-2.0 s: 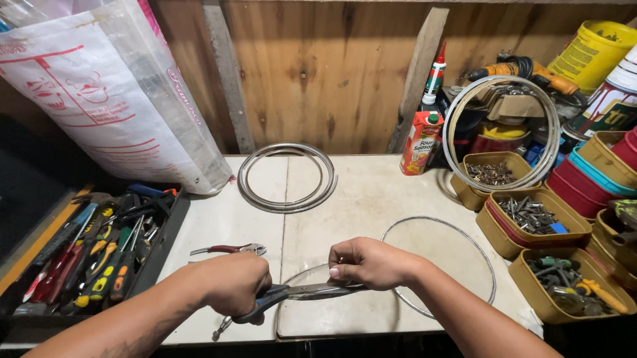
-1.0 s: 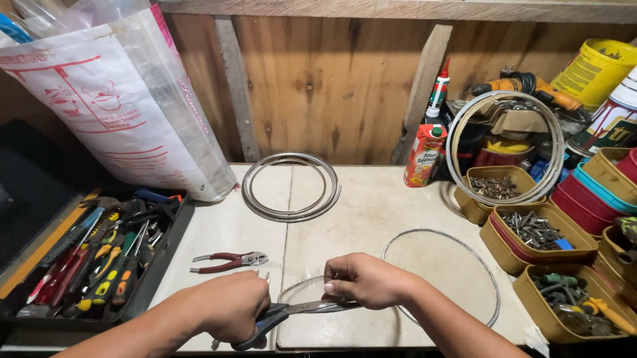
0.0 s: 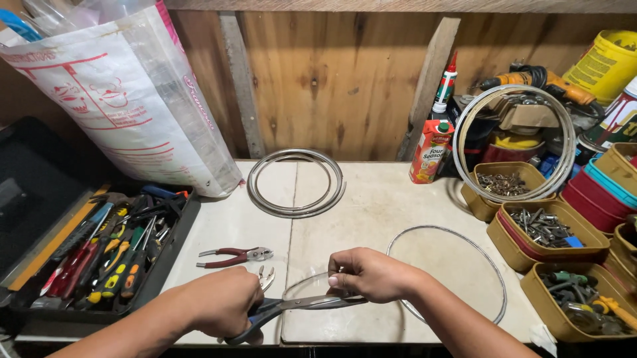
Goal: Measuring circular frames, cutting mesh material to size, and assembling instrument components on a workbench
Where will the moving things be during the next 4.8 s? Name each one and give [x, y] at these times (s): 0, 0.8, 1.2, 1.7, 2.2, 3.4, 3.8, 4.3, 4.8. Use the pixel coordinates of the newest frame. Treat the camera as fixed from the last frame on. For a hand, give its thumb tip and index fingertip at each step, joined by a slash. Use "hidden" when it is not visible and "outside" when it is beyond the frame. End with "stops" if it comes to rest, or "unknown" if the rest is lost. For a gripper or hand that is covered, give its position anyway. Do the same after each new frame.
metal ring covered with clear film: [331, 289] [331, 290] [332, 291] [332, 292] [332, 291] [330, 290] [330, 287] [333, 290] [345, 279]
left hand: [255, 343]/[241, 324] [259, 348]/[234, 329] [255, 354]/[235, 335] [244, 354]/[231, 329] [256, 355]/[239, 332] [246, 355]/[237, 332] [242, 344]/[229, 330] [250, 348]/[243, 334] [254, 335]/[248, 329]
right hand: [329, 281]/[339, 287] [329, 282]/[338, 288] [329, 286]/[338, 290] [328, 287]/[336, 292] [326, 283]/[333, 288] [323, 299]/[331, 303] [322, 292]/[329, 298] [321, 283]/[332, 290] [322, 264]/[328, 276]

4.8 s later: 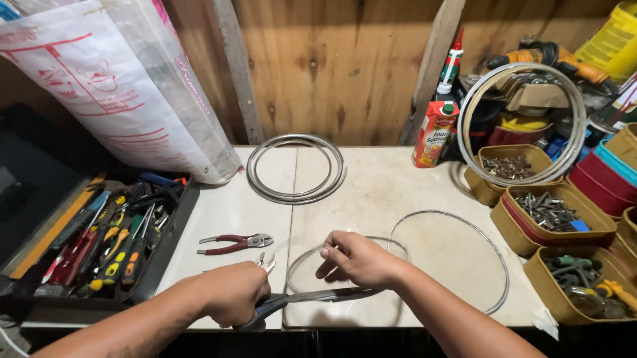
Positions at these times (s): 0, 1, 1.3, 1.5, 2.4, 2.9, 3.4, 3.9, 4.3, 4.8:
dark-handled scissors: [289, 298] [288, 295] [283, 298] [290, 296] [289, 293] [299, 290] [291, 290] [300, 290] [305, 293] [292, 292]
metal ring covered with clear film: [344, 267] [330, 270] [330, 272] [337, 271] [337, 274] [343, 269] [346, 264] [341, 267] [349, 266] [352, 263]
left hand: [253, 323]/[247, 317] [255, 328]/[250, 314] [253, 341]/[243, 323] [252, 319]/[250, 312] [251, 324]/[250, 303] [267, 315]/[259, 301] [264, 325]/[258, 312] [266, 321]/[265, 309] [277, 319]/[263, 307] [267, 327]/[257, 315]
right hand: [322, 253]/[328, 264] [326, 275]/[335, 275] [321, 267]/[332, 269] [323, 258]/[333, 263] [331, 284]/[337, 286] [332, 260]/[339, 265] [339, 307]/[336, 290] [332, 271]/[339, 276] [329, 253]/[336, 261] [336, 292]/[337, 288]

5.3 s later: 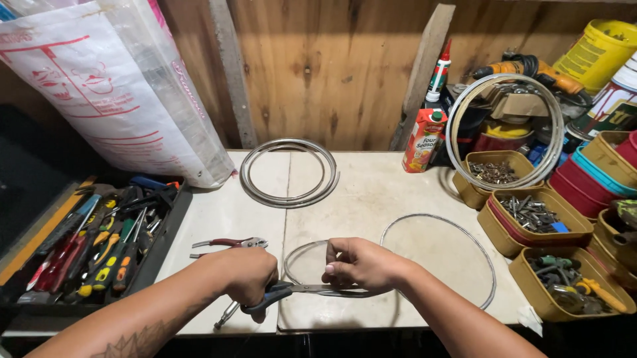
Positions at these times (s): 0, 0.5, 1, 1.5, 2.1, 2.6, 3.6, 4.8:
metal ring covered with clear film: [338, 267] [347, 261] [348, 259] [346, 258] [342, 260] [344, 261] [348, 265] [346, 260]
left hand: [256, 324]/[259, 302] [267, 318]/[260, 299] [262, 318]/[260, 313] [269, 326]/[257, 311] [259, 317]/[252, 298] [262, 309]/[257, 300] [257, 308]/[254, 302] [264, 322]/[257, 308]
right hand: [326, 267]/[333, 269] [331, 250]/[339, 254] [332, 292]/[329, 269] [333, 296]/[333, 280] [333, 266]/[346, 270] [337, 259]/[350, 265] [328, 251]/[340, 260] [338, 281]/[339, 284]

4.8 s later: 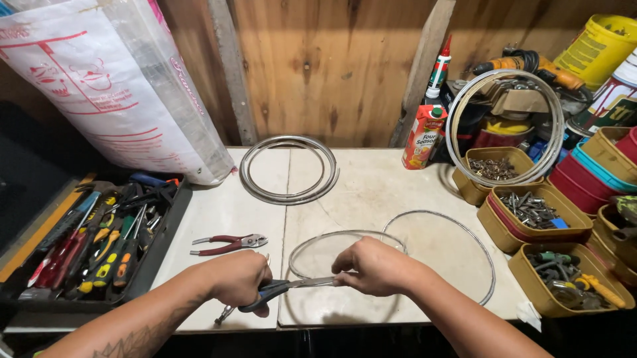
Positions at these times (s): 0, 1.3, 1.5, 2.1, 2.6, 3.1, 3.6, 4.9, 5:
metal ring covered with clear film: [346, 257] [343, 257] [337, 257] [331, 258] [334, 258] [347, 254] [333, 255] stops
left hand: [265, 318]/[257, 304] [261, 299]/[254, 291] [256, 311]/[248, 298] [253, 303]/[250, 288] [257, 301]/[251, 290] [260, 311]/[253, 299] [257, 301]/[253, 289] [250, 312]/[246, 293] [254, 311]/[252, 292]
right hand: [338, 278]/[339, 280] [321, 252]/[328, 262] [332, 275]/[354, 264] [327, 272]/[332, 275] [329, 257]/[337, 260] [331, 273]/[333, 258] [326, 269]/[333, 274] [326, 264]/[331, 269] [325, 264]/[329, 270]

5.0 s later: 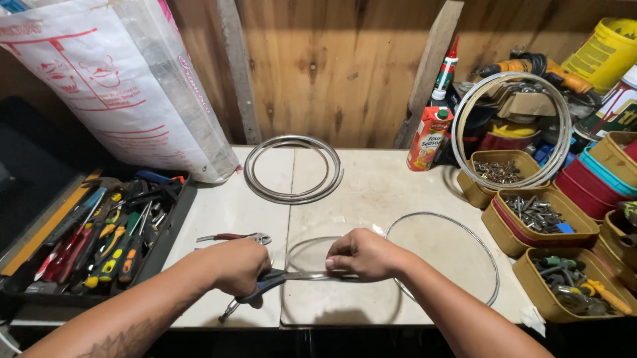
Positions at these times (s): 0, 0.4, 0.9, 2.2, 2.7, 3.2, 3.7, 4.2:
dark-handled scissors: [287, 275] [296, 277] [297, 279] [295, 276] [289, 276] [284, 275] [289, 269] [263, 253]
metal ring covered with clear film: [339, 258] [346, 259] [349, 252] [338, 254] [333, 253] [333, 253] [339, 269] [340, 270]
clear plastic offcut strip: hidden hidden hidden hidden hidden hidden [332, 208] [417, 255]
left hand: [257, 310]/[255, 291] [263, 296]/[257, 287] [270, 303]/[261, 296] [259, 294]/[258, 289] [255, 290]/[251, 286] [248, 287]/[246, 283] [265, 298]/[256, 285] [276, 280]/[251, 286]
right hand: [329, 265]/[333, 271] [329, 256]/[334, 267] [326, 236]/[328, 244] [328, 237]/[333, 247] [324, 237]/[330, 247] [321, 243]/[326, 253] [338, 196]/[337, 204] [420, 256]/[416, 261]

